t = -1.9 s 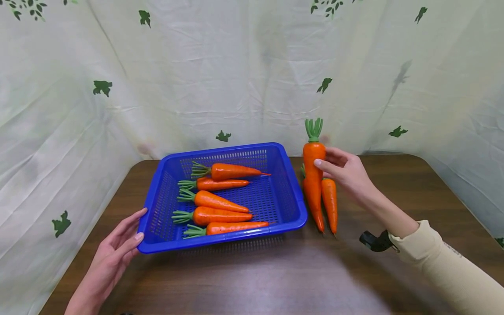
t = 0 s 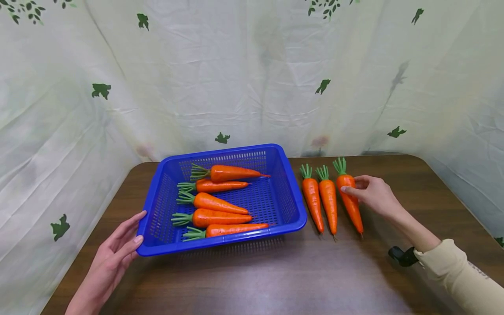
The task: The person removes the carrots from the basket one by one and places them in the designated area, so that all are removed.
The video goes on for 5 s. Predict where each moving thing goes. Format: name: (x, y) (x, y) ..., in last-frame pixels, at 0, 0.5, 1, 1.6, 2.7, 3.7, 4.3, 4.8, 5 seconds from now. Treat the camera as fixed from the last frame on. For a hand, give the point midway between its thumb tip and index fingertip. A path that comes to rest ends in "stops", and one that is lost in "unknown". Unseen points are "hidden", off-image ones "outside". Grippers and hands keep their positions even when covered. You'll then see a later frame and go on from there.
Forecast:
right hand: (339, 185) (338, 189) (336, 189) (343, 188) (308, 182) (255, 187) (228, 171) (211, 163) (206, 161)

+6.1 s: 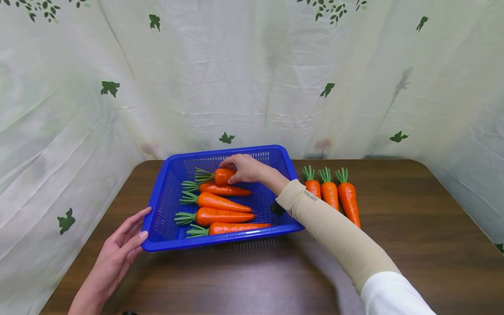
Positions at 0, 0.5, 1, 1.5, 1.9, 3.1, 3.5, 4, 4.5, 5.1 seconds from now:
orange carrot with dark green top and long thin tip: (226, 177) (226, 179) (224, 176) (219, 169) (214, 165) (237, 146) (256, 139) (277, 141) (295, 151) (322, 161)
right hand: (217, 175) (216, 178) (212, 176) (206, 169) (200, 165) (224, 140) (244, 131) (268, 130) (287, 140) (313, 149)

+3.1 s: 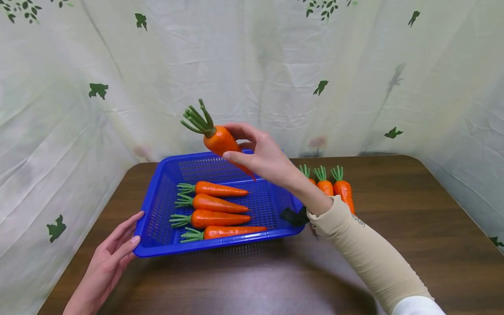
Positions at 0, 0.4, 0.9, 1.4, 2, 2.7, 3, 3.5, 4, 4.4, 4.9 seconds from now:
orange carrot with dark green top and long thin tip: (227, 148) (246, 140) (268, 141) (287, 152) (316, 162) (336, 177) (343, 184) (358, 189) (365, 196) (365, 201) (364, 202)
right hand: (215, 142) (235, 132) (260, 130) (280, 139) (307, 148) (328, 163) (336, 169) (350, 176) (355, 182) (355, 187) (354, 188)

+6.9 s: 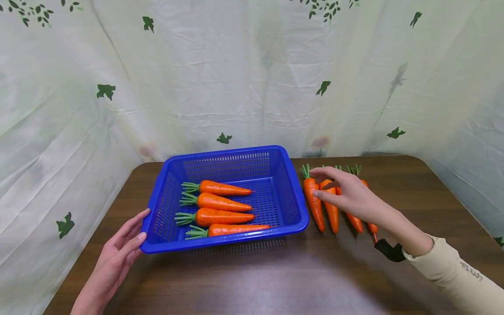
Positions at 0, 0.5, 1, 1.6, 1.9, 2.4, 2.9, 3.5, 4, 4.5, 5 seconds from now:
right hand: (303, 183) (275, 185) (254, 184) (233, 172) (221, 164) (208, 166) (200, 171) (202, 183) (206, 187) (206, 184) (203, 179)

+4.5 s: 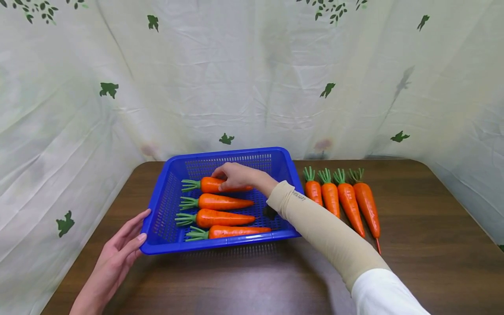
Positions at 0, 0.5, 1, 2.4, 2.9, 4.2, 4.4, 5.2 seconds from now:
orange carrot with light green top: (220, 186) (217, 181) (210, 165) (225, 147) (237, 143) (288, 152) (293, 158) (320, 177)
right hand: (208, 185) (205, 179) (200, 163) (216, 141) (230, 137) (283, 146) (289, 151) (315, 168)

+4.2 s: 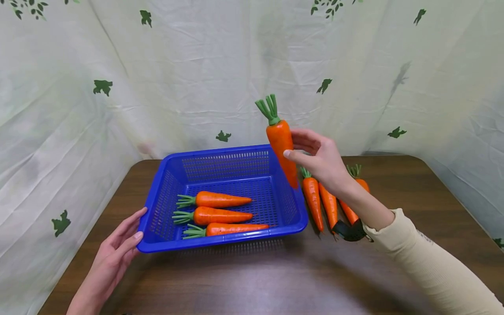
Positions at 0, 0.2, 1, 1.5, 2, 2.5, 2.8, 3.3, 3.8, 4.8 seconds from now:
orange carrot with light green top: (283, 149) (289, 155) (317, 174) (330, 188) (348, 196) (366, 198) (375, 199) (381, 198) (384, 200) (381, 203)
right hand: (279, 143) (285, 148) (311, 165) (326, 179) (342, 188) (361, 190) (369, 190) (374, 188) stops

